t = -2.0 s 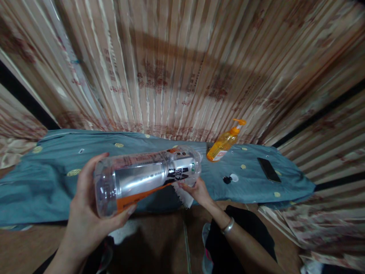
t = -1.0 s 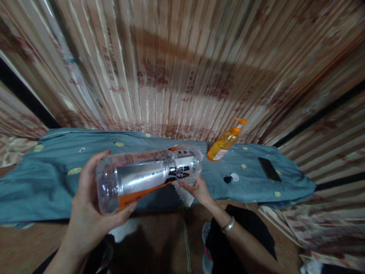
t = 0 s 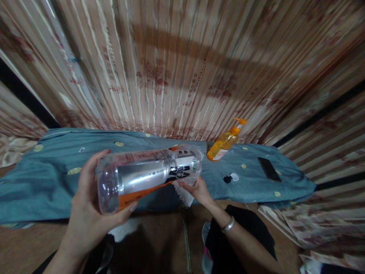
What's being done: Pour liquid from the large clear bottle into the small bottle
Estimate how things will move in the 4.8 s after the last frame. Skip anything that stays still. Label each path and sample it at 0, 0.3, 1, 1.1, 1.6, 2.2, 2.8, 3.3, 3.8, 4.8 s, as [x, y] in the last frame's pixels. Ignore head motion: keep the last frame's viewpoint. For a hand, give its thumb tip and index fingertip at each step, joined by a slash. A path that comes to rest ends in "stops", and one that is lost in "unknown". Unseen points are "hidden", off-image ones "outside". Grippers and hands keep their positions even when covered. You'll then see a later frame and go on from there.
left hand: [139, 194]/[108, 146] [139, 194]/[109, 146] [138, 194]/[107, 147] [139, 194]/[108, 148] [135, 191]/[108, 145] [133, 192]/[105, 147] [135, 194]/[107, 150] [138, 200]/[103, 155] [132, 203]/[108, 161] [138, 204]/[109, 159]

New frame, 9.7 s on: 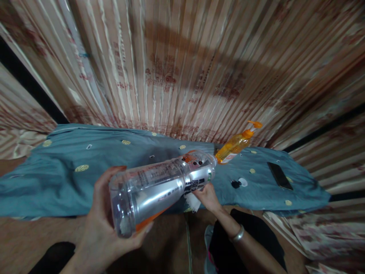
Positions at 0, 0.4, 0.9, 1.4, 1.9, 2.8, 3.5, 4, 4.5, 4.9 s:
right hand: [189, 185]/[194, 190] [188, 185]/[194, 191] [189, 185]/[193, 189] [189, 185]/[193, 189] [188, 188]/[191, 184] [186, 188]/[188, 186] stops

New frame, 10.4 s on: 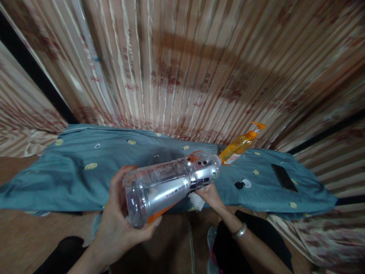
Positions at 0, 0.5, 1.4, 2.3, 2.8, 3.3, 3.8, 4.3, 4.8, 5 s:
right hand: [190, 187]/[192, 181] [190, 188]/[191, 183] [191, 187]/[192, 185] stops

